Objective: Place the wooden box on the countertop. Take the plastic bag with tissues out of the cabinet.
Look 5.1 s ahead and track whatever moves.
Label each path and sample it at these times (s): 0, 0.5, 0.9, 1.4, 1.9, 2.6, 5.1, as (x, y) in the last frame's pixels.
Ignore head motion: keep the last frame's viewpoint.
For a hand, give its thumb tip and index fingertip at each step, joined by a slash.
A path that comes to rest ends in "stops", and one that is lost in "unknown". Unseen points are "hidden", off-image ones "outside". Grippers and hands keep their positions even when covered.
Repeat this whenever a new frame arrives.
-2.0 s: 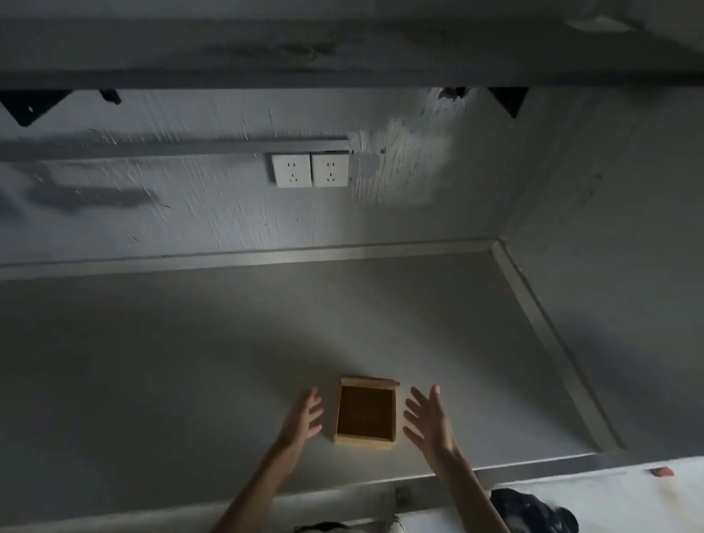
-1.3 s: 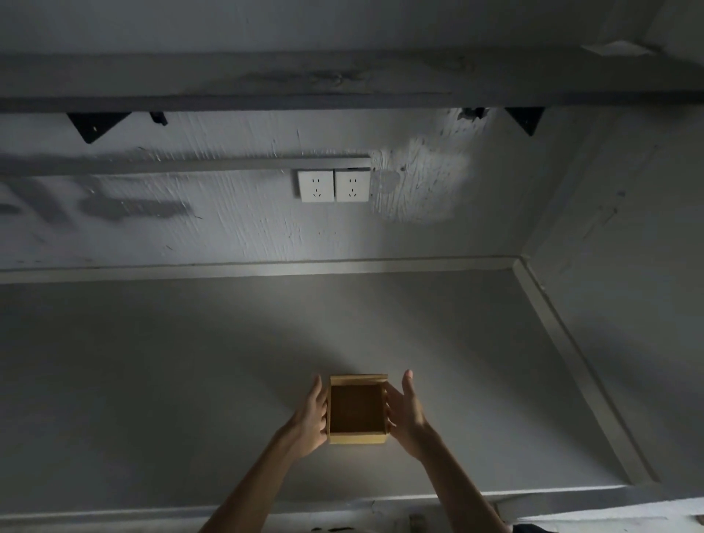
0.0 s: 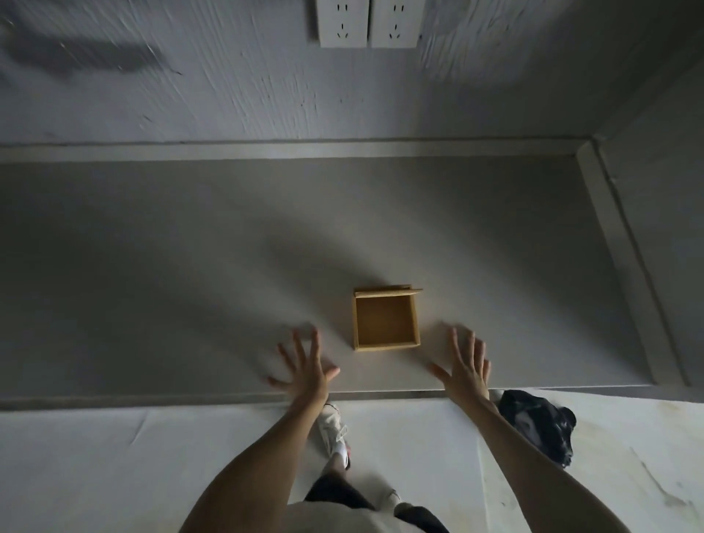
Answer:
gray cabinet door: hidden (321, 387) (321, 387) (321, 387) (321, 387) (335, 423) (217, 501)
left hand: (345, 368)/(315, 328) (341, 366)/(314, 327) (328, 368)/(319, 344) (314, 376)/(309, 363) (343, 416)/(347, 403) (394, 445)/(380, 422) (199, 464)/(187, 477)
right hand: (426, 366)/(452, 330) (428, 365)/(453, 331) (435, 371)/(452, 347) (446, 385)/(447, 366) (402, 374)/(403, 372) (401, 406)/(403, 389) (297, 424)/(293, 427)

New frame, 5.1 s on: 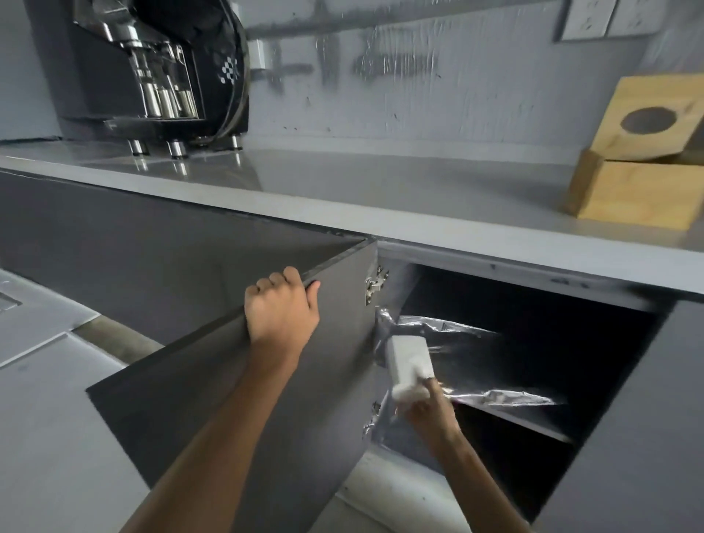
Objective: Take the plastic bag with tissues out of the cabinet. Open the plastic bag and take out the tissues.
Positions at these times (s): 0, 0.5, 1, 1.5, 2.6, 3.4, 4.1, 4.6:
gray cabinet door: (269, 407) (266, 438) (323, 434) (449, 276) outside hidden hidden hidden
clear plastic bag: (451, 360) (418, 390) (404, 125) outside outside outside outside outside
stack of white tissues: (409, 367) (413, 454) (403, 182) outside outside outside outside outside
left hand: (310, 286)/(286, 296) (283, 325)/(288, 290) (348, 344)/(339, 353) (527, 338)/(510, 361) outside outside outside outside
right hand: (419, 388)/(415, 382) (421, 458)/(402, 439) (441, 188)/(438, 202) outside outside outside outside outside

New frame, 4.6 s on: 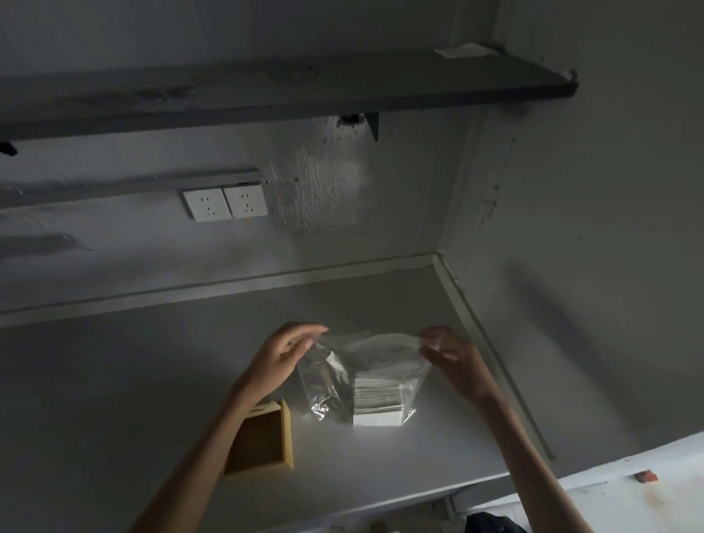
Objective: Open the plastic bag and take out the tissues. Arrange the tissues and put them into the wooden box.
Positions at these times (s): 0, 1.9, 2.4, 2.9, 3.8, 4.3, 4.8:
clear plastic bag: (365, 376) (386, 386) (370, 393) (407, 402) (353, 372) (119, 387) (60, 455)
stack of white tissues: (378, 401) (361, 432) (359, 439) (356, 445) (347, 377) (267, 317) (212, 376)
left hand: (310, 342)/(326, 332) (365, 335)/(365, 341) (345, 335)/(353, 337) (306, 335)/(311, 332) (269, 359)/(287, 368) (40, 437)/(51, 431) (102, 474)/(125, 463)
right hand: (422, 352)/(421, 339) (366, 400)/(363, 390) unknown

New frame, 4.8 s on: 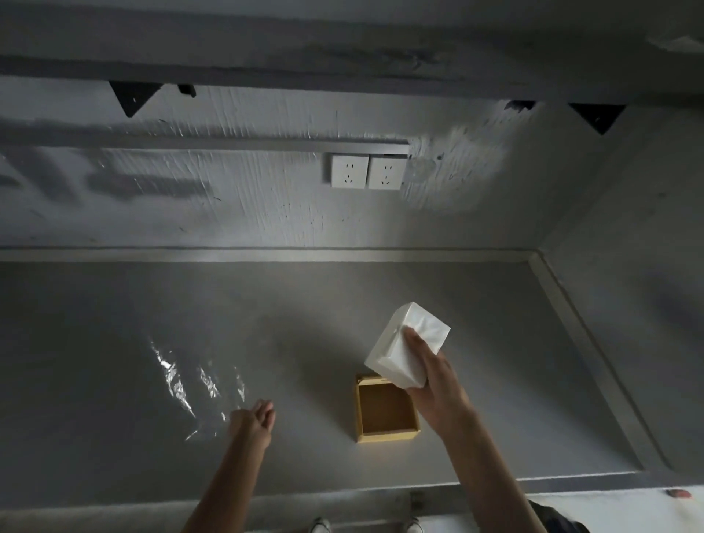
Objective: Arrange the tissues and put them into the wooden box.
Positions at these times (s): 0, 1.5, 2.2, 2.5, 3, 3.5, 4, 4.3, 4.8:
stack of white tissues: (406, 345) (512, 407) (491, 427) stops
left hand: (247, 415)/(258, 408) (505, 426)/(507, 374) (478, 451)/(479, 401) (475, 448)/(473, 405) (475, 451)/(468, 406) (471, 450)/(464, 406) (482, 456)/(490, 405) (489, 471)/(497, 441) (484, 471)/(506, 432)
right hand: (407, 333)/(395, 328) (525, 428)/(519, 384) (505, 448)/(505, 390) (503, 450)/(492, 409) (510, 446)/(497, 404) (506, 449)/(500, 401) stops

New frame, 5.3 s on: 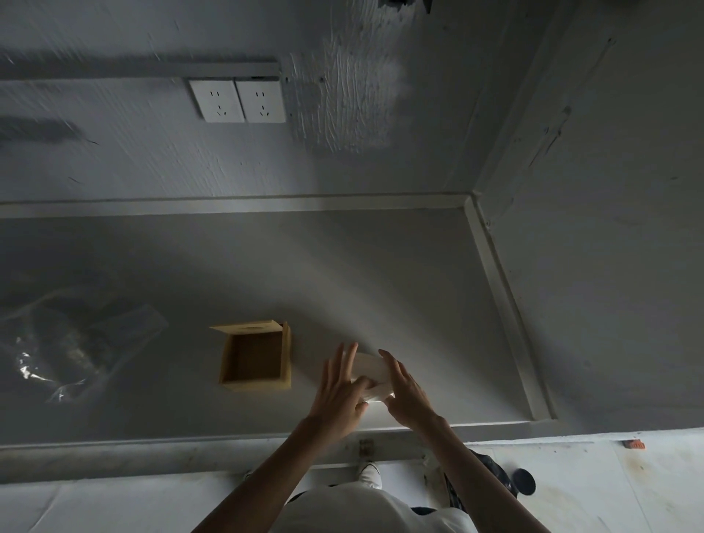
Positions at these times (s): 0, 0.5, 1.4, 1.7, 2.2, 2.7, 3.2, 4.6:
stack of white tissues: (372, 376) (369, 376) (363, 376) (364, 376) hidden hidden hidden (364, 394)
stack of white tissues: hidden hidden hidden hidden (367, 368) (369, 364) (365, 347) (364, 345)
left hand: (364, 399)/(368, 385) (367, 407)/(354, 371) (346, 400)/(341, 385) (347, 396)/(349, 339) (344, 363)/(343, 357) (366, 361)/(361, 357) (352, 348)/(349, 337) (351, 404)/(355, 378)
right hand: (383, 397)/(381, 350) (383, 397)/(382, 351) (381, 395)/(381, 353) (378, 396)/(378, 356) (385, 365)/(389, 352) (380, 354)/(378, 361) (379, 350)/(375, 344) (372, 406)/(369, 378)

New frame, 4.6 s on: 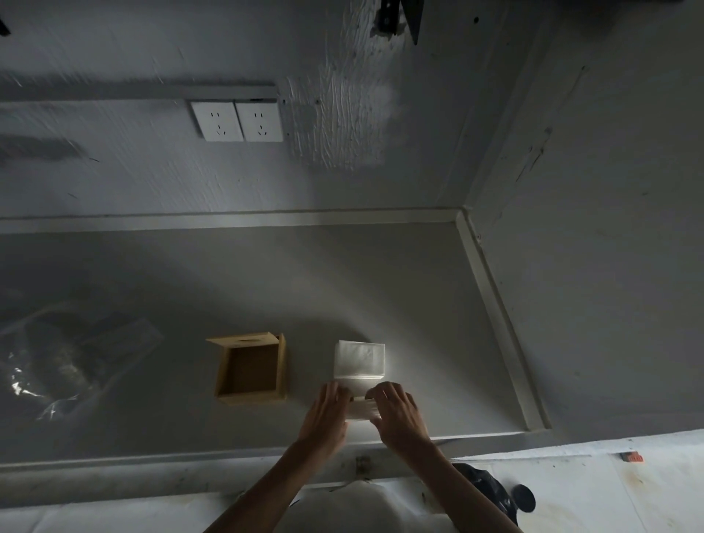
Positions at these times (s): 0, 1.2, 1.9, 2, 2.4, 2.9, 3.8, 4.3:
stack of white tissues: (360, 407) (289, 383) (250, 372) stops
stack of white tissues: (360, 360) (360, 360) (360, 360) (360, 360) (360, 360) (360, 360) (361, 359) (371, 371)
left hand: (347, 416)/(351, 390) (219, 356)/(211, 332) (225, 322)/(224, 339) (224, 322)/(228, 337) (226, 320)/(232, 335) (230, 320)/(240, 333) (349, 355)/(332, 344) (352, 379)/(353, 364)
right hand: (368, 418)/(365, 390) (288, 380)/(281, 350) (245, 364)/(241, 351) (245, 369)/(244, 358) (246, 374)/(257, 369) (240, 378)/(240, 358) (375, 368)/(388, 359) (389, 383)/(391, 369)

